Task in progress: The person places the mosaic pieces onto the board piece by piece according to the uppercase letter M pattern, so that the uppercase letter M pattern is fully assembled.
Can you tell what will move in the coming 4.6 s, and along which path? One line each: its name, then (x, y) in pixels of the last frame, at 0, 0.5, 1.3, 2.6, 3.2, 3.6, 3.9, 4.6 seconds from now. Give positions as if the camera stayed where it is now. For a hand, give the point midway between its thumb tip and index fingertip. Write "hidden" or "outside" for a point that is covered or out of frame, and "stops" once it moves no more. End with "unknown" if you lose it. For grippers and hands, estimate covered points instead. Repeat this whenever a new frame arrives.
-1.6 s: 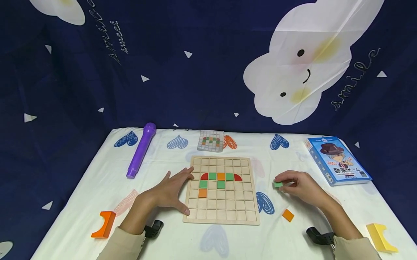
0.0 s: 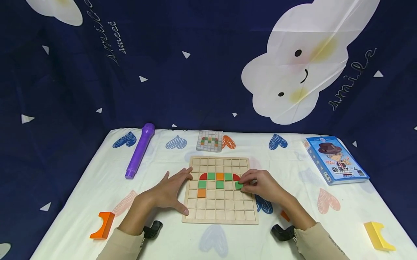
right hand: (236, 188) (234, 189) (235, 190) (273, 193) (281, 206) (281, 212) (281, 215) (284, 219)

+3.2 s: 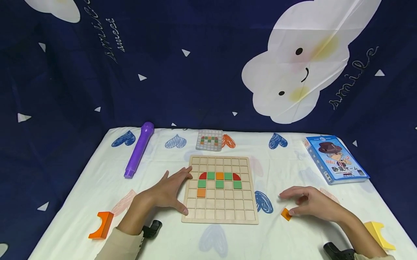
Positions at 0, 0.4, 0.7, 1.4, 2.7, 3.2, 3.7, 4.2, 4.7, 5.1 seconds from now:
orange square mosaic tile: (286, 214) (286, 214) (287, 215) (287, 214) (253, 192) (242, 193) (239, 195) stops
right hand: (281, 206) (281, 212) (281, 214) (284, 219) (250, 195) (239, 197) (235, 199) stops

